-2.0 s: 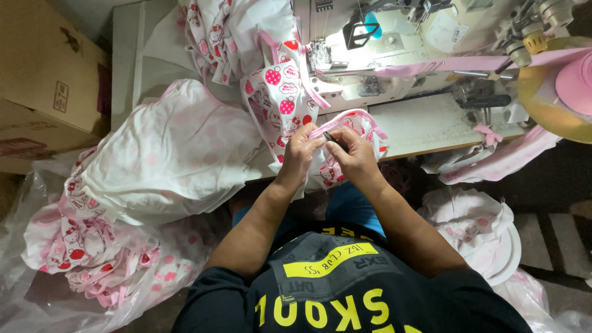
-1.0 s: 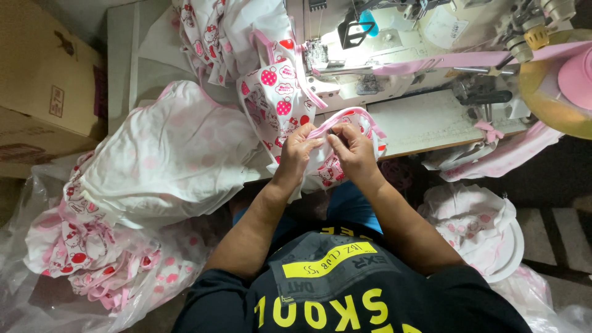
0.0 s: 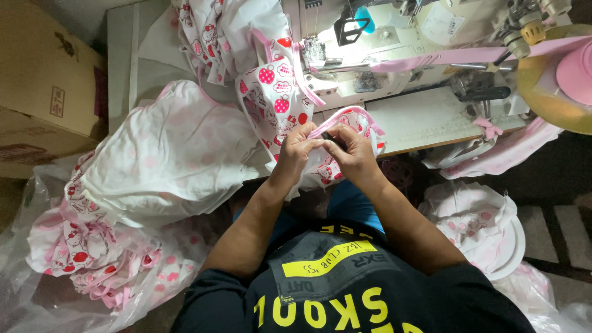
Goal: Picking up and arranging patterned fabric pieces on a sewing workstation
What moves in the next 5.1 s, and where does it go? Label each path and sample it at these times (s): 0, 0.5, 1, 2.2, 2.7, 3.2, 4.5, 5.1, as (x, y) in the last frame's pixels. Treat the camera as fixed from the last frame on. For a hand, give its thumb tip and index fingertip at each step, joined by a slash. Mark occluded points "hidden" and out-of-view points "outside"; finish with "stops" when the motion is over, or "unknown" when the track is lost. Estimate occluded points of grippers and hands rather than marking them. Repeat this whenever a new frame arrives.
white patterned garment with pink trim: (337, 145) (336, 145) (336, 145) (338, 146) (337, 146) (336, 145) (334, 149) (327, 155)
left hand: (319, 138)/(319, 140) (317, 140)/(316, 140) (318, 140)/(319, 138) (317, 145)/(317, 145) (316, 146)/(316, 147) (313, 141)/(312, 141) (312, 160)/(311, 157) (304, 150)/(302, 151)

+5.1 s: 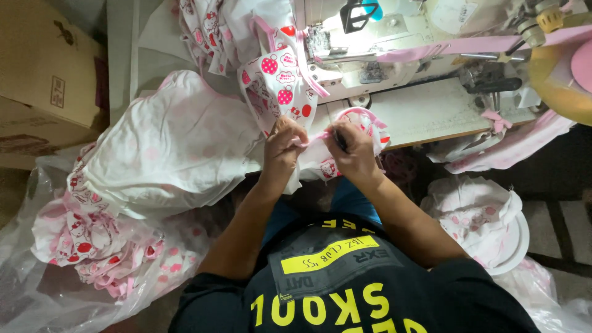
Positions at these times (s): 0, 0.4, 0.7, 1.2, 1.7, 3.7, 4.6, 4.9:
black thread snips: (339, 140) (340, 143) (354, 130) (333, 142) (374, 122) hidden hidden hidden
left hand: (308, 142)/(306, 143) (313, 141)/(314, 149) (313, 145)/(314, 153) (314, 146)/(317, 148) (310, 143)/(310, 151) (330, 147)/(334, 147) (322, 136)/(323, 139) (324, 142)/(325, 145)
right hand: (323, 135)/(324, 131) (322, 140)/(321, 137) (335, 127)/(331, 128) (323, 142)/(321, 139) (356, 129)/(354, 124) (354, 145)/(358, 132) (337, 151)/(335, 140) (335, 142)/(332, 136)

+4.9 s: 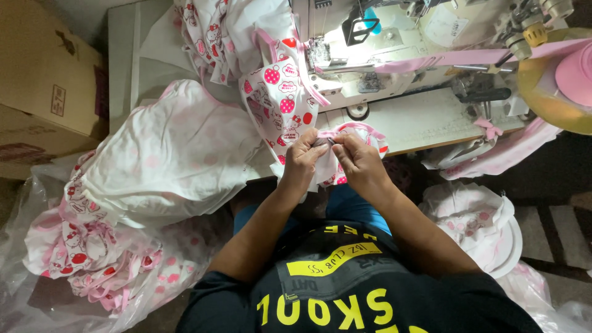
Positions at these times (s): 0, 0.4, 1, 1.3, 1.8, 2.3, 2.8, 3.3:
left hand: (324, 147)/(325, 150) (320, 148)/(326, 140) (320, 147)/(328, 139) (323, 148)/(329, 141) (319, 148)/(323, 150) (336, 168)/(337, 169) (338, 142)/(331, 135) (329, 140)/(333, 141)
right hand: (334, 147)/(331, 142) (331, 139)/(328, 142) (329, 139)/(325, 143) (332, 131)/(329, 137) (328, 142)/(327, 145) (343, 116)/(339, 126) (363, 105)/(356, 113) (346, 141)/(344, 144)

